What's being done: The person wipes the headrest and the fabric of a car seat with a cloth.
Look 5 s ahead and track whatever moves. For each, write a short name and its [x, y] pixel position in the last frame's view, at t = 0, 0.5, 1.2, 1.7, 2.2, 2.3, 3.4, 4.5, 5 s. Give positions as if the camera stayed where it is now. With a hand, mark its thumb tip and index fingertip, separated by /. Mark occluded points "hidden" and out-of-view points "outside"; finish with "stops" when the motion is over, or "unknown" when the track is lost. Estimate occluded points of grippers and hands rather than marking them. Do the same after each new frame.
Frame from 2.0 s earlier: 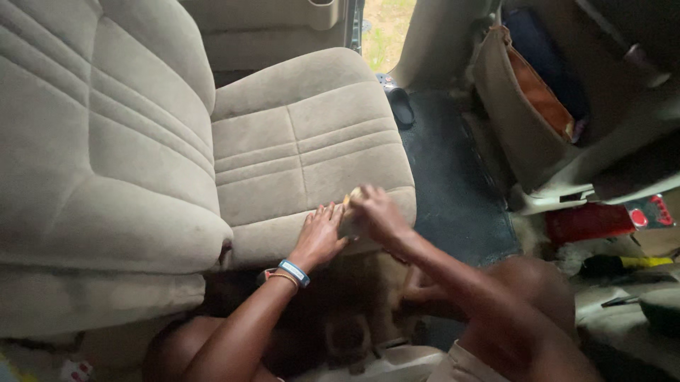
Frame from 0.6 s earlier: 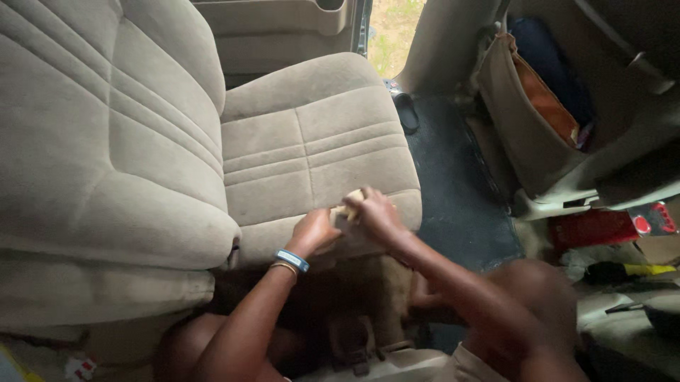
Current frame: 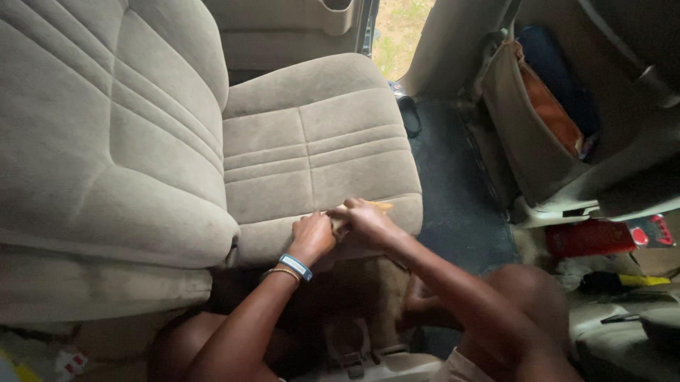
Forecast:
small tan cleaning brush: [339, 215] [345, 208] [340, 219] [347, 213] [357, 210] [350, 214] [379, 210] [363, 235] [366, 209]
left hand: [333, 233]/[327, 226] [340, 236]/[327, 222] [333, 233]/[326, 221] [334, 237]/[325, 221] [341, 237]/[327, 221] [337, 235]/[327, 220] [355, 252]/[347, 211] [352, 249]/[348, 209] [353, 246]/[348, 210]
right hand: [346, 228]/[328, 212] [351, 223]/[342, 210] [350, 246]/[338, 226] [354, 228]/[340, 209] [360, 220]/[355, 202] [355, 229]/[348, 211] [380, 217]/[376, 206] [378, 244]/[359, 230] [373, 219]/[360, 204]

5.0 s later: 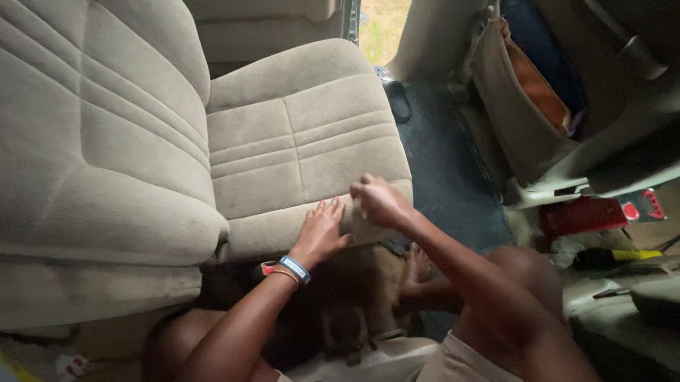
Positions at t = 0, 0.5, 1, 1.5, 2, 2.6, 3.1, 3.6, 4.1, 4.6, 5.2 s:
small tan cleaning brush: [358, 202] [346, 207] [354, 194] [352, 199] [347, 208] [342, 208] [334, 216] [329, 208] [324, 214] [328, 220] [325, 212]
left hand: [347, 240]/[340, 204] [345, 238]/[341, 208] [347, 240]/[338, 205] [349, 235]/[338, 204] [347, 230]/[335, 207] [341, 230]/[329, 212] [333, 227]/[319, 220] [322, 220]/[317, 219] [312, 207]/[309, 206] [310, 212]/[309, 210] [312, 215]/[310, 215]
right hand: [366, 212]/[353, 197] [353, 211]/[343, 197] [353, 201]/[347, 186] [358, 212]/[346, 195] [353, 220]/[344, 192] [345, 219]/[336, 197] [337, 229]/[328, 206] [331, 221]/[324, 197] [328, 226]/[317, 203] [329, 230]/[317, 207] [324, 232]/[321, 207]

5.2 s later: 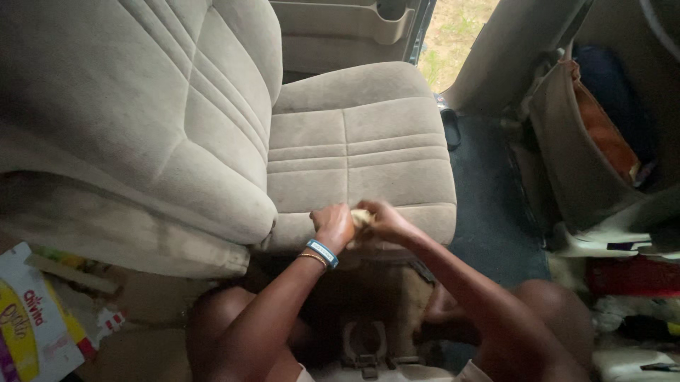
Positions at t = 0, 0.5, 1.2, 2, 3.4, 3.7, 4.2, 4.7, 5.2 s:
small tan cleaning brush: [360, 220] [362, 216] [360, 218] [364, 212] [374, 205] [375, 200] [373, 202] [381, 188] [367, 208]
right hand: [357, 238]/[357, 214] [365, 230]/[360, 204] [358, 228]/[358, 207] [362, 226]/[359, 202] [375, 219]/[371, 195] [372, 214]/[373, 191] [373, 215]/[371, 190] [378, 204]/[378, 181] [376, 215]/[368, 193]

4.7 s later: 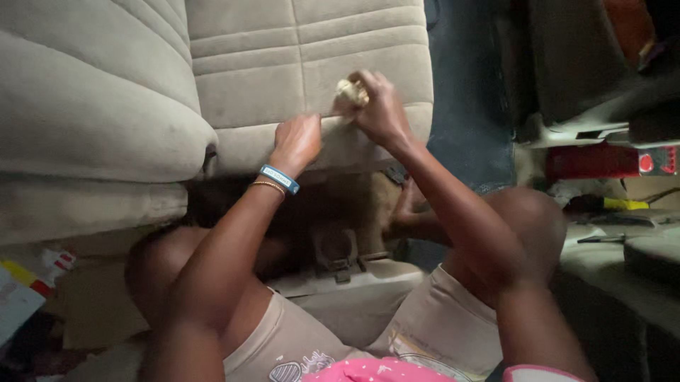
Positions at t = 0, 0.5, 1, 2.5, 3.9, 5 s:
small tan cleaning brush: [351, 94] [334, 120] [336, 112] [363, 117] [346, 75] [258, 102]
left hand: [314, 134]/[315, 129] [318, 136]/[318, 128] [325, 137]/[316, 124] [360, 157]/[344, 105] [353, 166]/[334, 119] [349, 167]/[342, 129]
right hand: [347, 116]/[347, 84] [344, 129]/[334, 101] [347, 121]/[336, 105] [377, 121]/[363, 104] [346, 86]/[341, 67] [270, 100]/[251, 94]

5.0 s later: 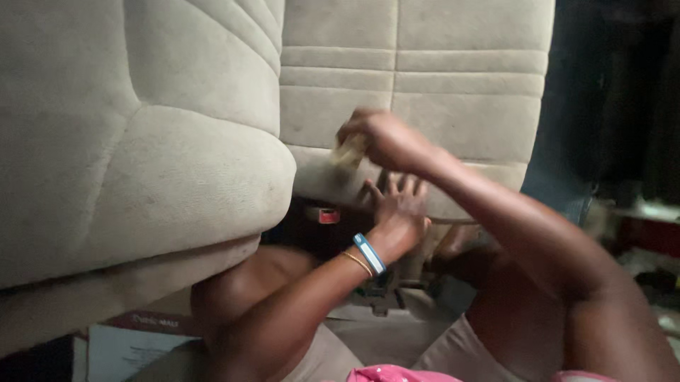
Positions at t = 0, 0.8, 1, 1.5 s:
small tan cleaning brush: [348, 152] [299, 121] [309, 148] [370, 102]
left hand: [427, 225]/[425, 181] [443, 198]/[413, 155] [443, 206]/[412, 156] [449, 211]/[412, 146]
right hand: [361, 151]/[343, 143] [297, 128]/[294, 109] [307, 142]/[295, 134] [366, 112]/[372, 97]

